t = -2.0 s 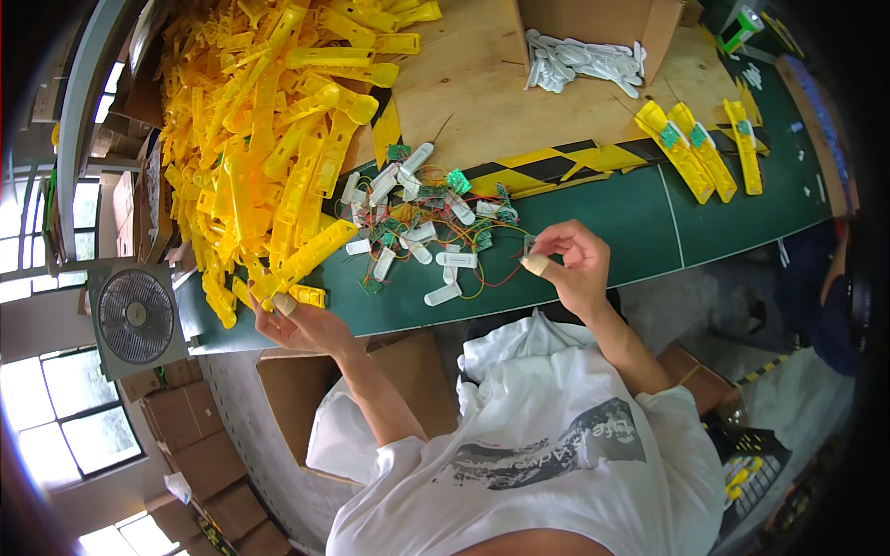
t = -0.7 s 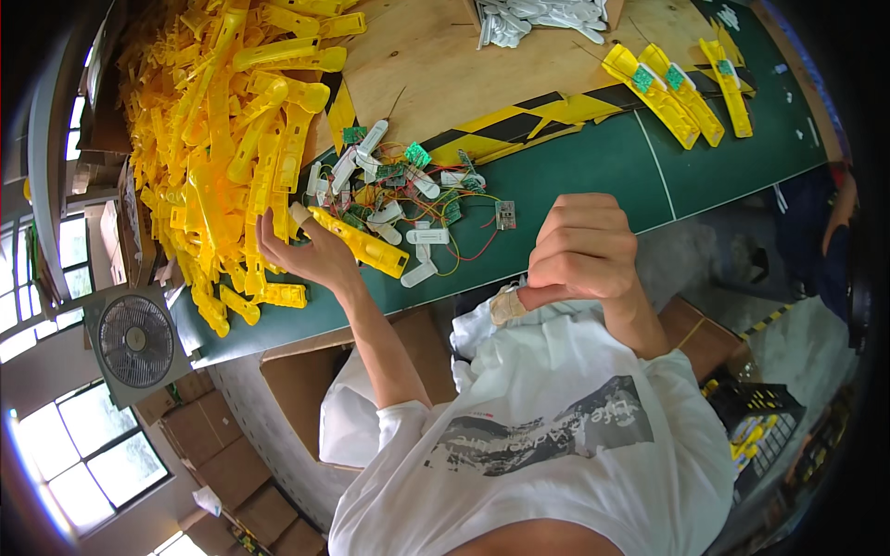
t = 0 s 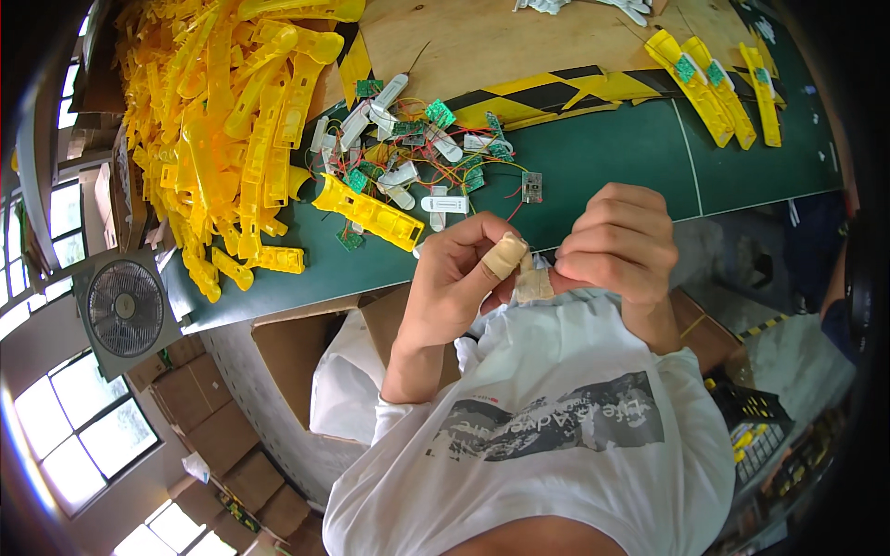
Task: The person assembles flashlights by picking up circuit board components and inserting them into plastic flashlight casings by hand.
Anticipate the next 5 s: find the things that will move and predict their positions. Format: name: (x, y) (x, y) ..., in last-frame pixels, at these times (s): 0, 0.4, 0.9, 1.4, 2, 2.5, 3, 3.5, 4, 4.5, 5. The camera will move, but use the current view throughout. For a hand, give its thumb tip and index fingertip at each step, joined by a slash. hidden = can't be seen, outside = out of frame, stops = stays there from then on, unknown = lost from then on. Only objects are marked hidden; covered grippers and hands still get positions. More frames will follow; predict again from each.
yellow flashlight casing: (369, 213) (369, 213) (369, 213) (369, 213) (369, 213) (369, 213) (373, 197) (343, 189) (393, 203) (403, 220) (434, 237)
green circuit board with wired white light: hidden hidden hidden hidden hidden (374, 107) (349, 72) (551, 82) (539, 168) (535, 178) (503, 172)
left hand: (515, 249)/(519, 257) (509, 275)/(521, 271) (513, 270)/(520, 271) (526, 294)/(545, 267) (557, 282)/(564, 250) (387, 244)/(350, 238) (406, 214)/(366, 212) (394, 207)/(340, 205) (453, 183)/(446, 170) (442, 199)/(430, 180) (472, 212)/(455, 192)
right hand: (543, 283)/(572, 262) (549, 292)/(572, 269) (548, 294)/(568, 271) (553, 298)/(580, 258) (547, 252)/(563, 251) (439, 110)/(425, 90) (377, 52)/(352, 34) (556, 69)/(525, 73) (508, 196)/(520, 156) (495, 203)/(493, 177) (504, 200)/(499, 171)

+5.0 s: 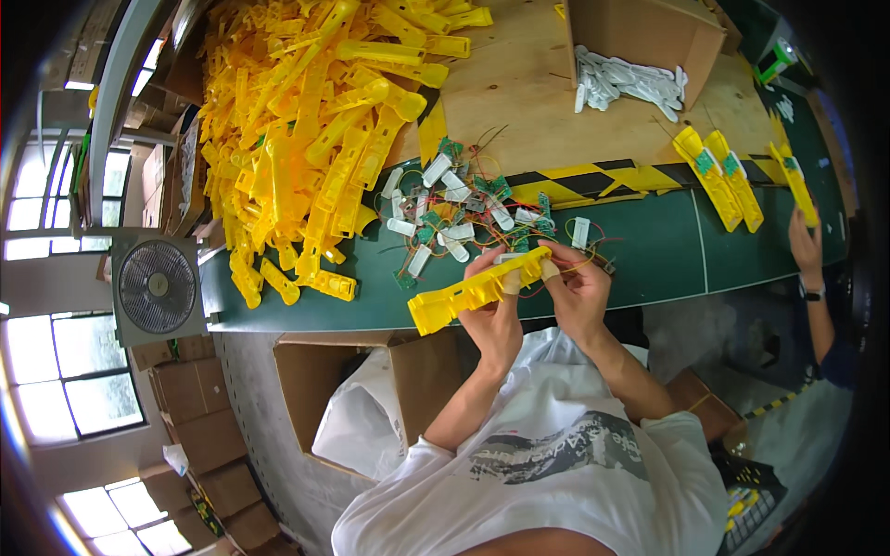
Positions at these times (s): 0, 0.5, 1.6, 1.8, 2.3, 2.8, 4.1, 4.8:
yellow flashlight casing: (480, 289) (437, 241) (431, 233) (429, 235) (435, 224) (432, 176) (427, 193) (489, 237)
green circuit board with wired white light: (542, 243) (548, 224) (556, 234) (583, 236) (559, 235) (610, 256) (579, 275) (573, 247)
left hand: (513, 273)/(502, 254) (478, 229)/(438, 213) (457, 225)/(430, 217) (454, 224)/(426, 216) (458, 215)/(439, 206) (461, 174)/(436, 165) (465, 195)/(416, 148) (509, 247)/(460, 184)
right hand: (540, 267)/(539, 242) (601, 289)/(597, 282) (566, 246)/(571, 233) (573, 241)/(579, 228) (567, 256)/(587, 239) (609, 243)/(601, 254) (558, 298)/(554, 249) (557, 272)/(565, 236)

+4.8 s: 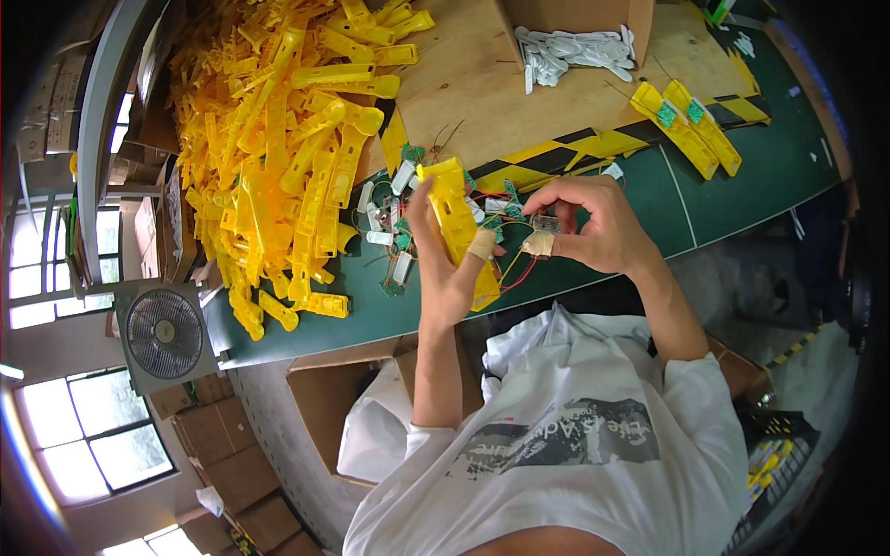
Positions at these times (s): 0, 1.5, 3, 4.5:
yellow flashlight casing: (459, 229) (440, 216) (498, 252) (493, 276)
green circuit board with wired white light: (544, 225) (506, 219) (520, 247) (487, 257)
left hand: (481, 236)/(423, 184) (495, 222)/(486, 213) (510, 262)/(447, 217) (477, 266)/(477, 235)
right hand: (531, 252)/(535, 216) (522, 247)/(516, 228) (535, 248)/(533, 234) (567, 163)/(554, 146)

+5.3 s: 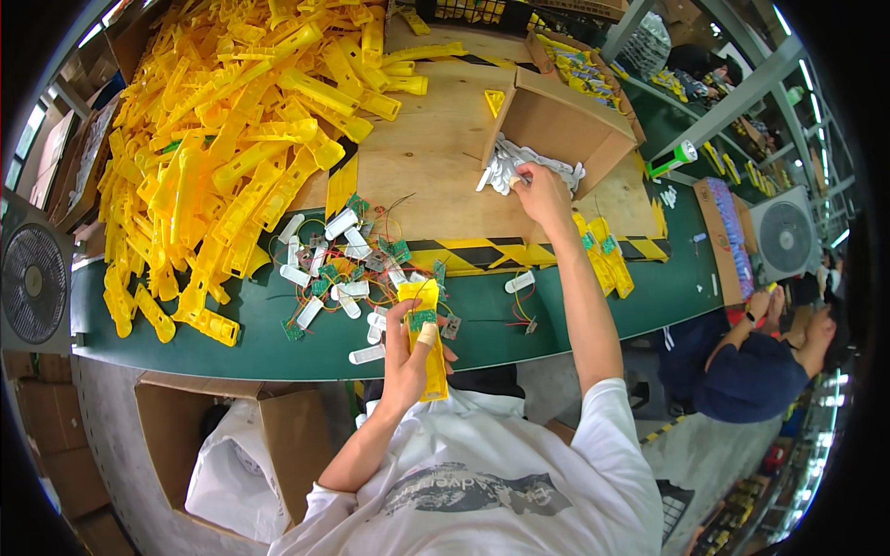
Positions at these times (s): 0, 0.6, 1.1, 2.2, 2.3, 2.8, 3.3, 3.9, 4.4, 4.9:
yellow flashlight casing: (424, 338) (437, 308) (442, 306) (460, 322) (466, 322) (456, 326) (443, 299) (449, 308) (443, 303) (450, 293)
green circuit board with wired white light: (423, 320) (432, 289) (441, 307) (462, 306) (467, 307) (450, 309) (440, 282) (454, 292) (441, 287) (454, 282)
small white plastic piece: (523, 179) (464, 310) hidden (523, 324) (518, 327) (484, 308) (469, 286) hidden hidden (469, 282)
left hand: (429, 328)/(420, 303) (444, 299)/(422, 269) (455, 321)/(445, 286) (483, 323)/(474, 295) (487, 319)/(476, 294) (472, 315)/(452, 293) (447, 280)/(437, 263) (448, 294)/(452, 269) (445, 287)/(441, 270) (447, 285)/(447, 270)
right hand: (520, 182)/(525, 170) (465, 316)/(466, 300) (468, 337)/(463, 327) (505, 317)/(499, 305) (503, 317)/(500, 313) (472, 303)/(468, 309) (468, 299)/(462, 276) (475, 307)/(468, 285) (458, 303)/(451, 278) (467, 301)/(459, 270)

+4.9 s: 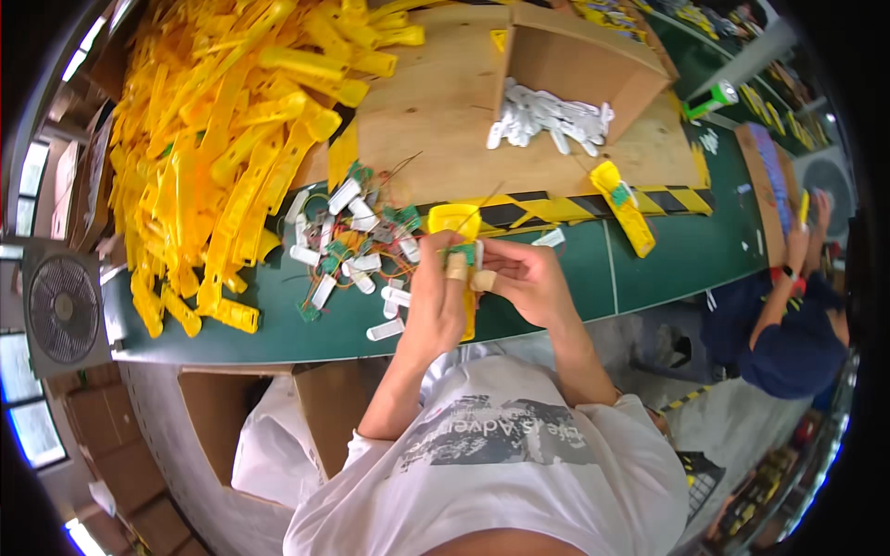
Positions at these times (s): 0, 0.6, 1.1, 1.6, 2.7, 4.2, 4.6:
yellow flashlight casing: (459, 267) (462, 265) (476, 263) (519, 249) (690, 203) stops
green circuit board with wired white light: (462, 254) (466, 257) (476, 260) (517, 238) (690, 190) stops
small white plastic piece: (478, 253) (479, 253) (491, 257) (526, 237) (698, 195) (692, 191) (692, 191)
yellow flashlight casing: hidden hidden hidden hidden hidden (435, 356) (440, 321)
green circuit board with wired white light: (549, 240) (549, 240) (549, 240) (549, 240) (549, 240) (519, 280) (504, 320)
left hand: (453, 259)/(454, 241) (464, 262)/(462, 251) (482, 267)/(481, 252) (527, 244)/(521, 232) (250, 134)/(261, 96) (454, 376)/(446, 350) (458, 336)/(449, 315)
right hand: (478, 274)/(467, 240) (481, 277)/(475, 239) (495, 286)/(492, 245) (540, 277)/(542, 219) (702, 207)/(703, 196) (527, 276)/(535, 253) (519, 332)/(508, 299)

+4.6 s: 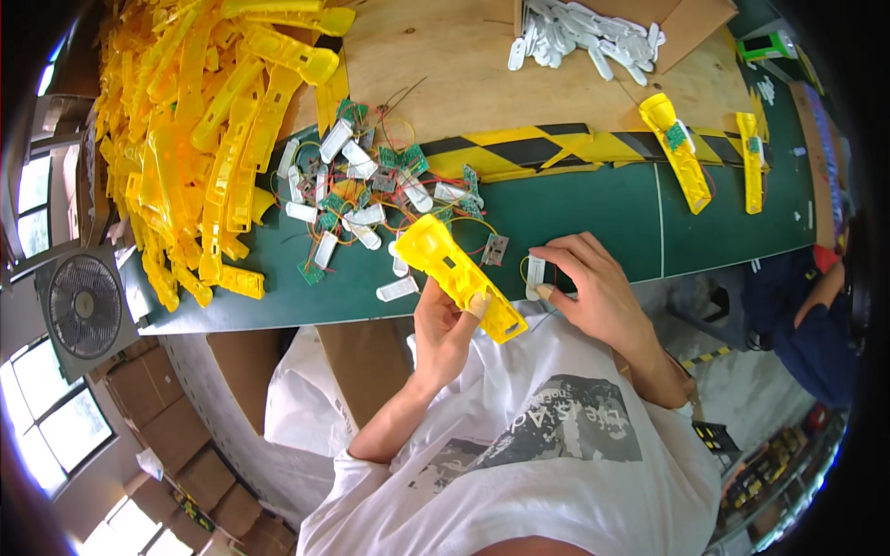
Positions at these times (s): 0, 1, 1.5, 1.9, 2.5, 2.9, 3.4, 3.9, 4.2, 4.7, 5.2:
yellow flashlight casing: (460, 278) (418, 265) (410, 273) (424, 253) (326, 213) (346, 200) (426, 220) (442, 219) (445, 221) (461, 220) (464, 233)
green circuit board with wired white light: (537, 279) (470, 307) (452, 272) (495, 289) (481, 270) (478, 229) (434, 208) (446, 221) (448, 224) (464, 207) (461, 211)
left hand: (482, 297)/(471, 270) (459, 281)/(425, 259) (453, 272)/(400, 251) (467, 246)/(446, 227) (373, 211)/(325, 204) (371, 223)/(309, 186) (428, 221)/(437, 220) (458, 246)/(412, 180) (460, 246)/(418, 185) (463, 234)/(445, 186) (443, 225)/(451, 204)
right hand: (554, 292)/(542, 254) (526, 306)/(504, 299) (503, 276)/(500, 245) (495, 254)/(491, 231) (538, 280)/(517, 252) (538, 240)/(524, 207) (468, 214)/(463, 202) (477, 223)/(472, 206) (477, 224)/(473, 205) (483, 217)/(478, 195) (499, 216)/(503, 162)

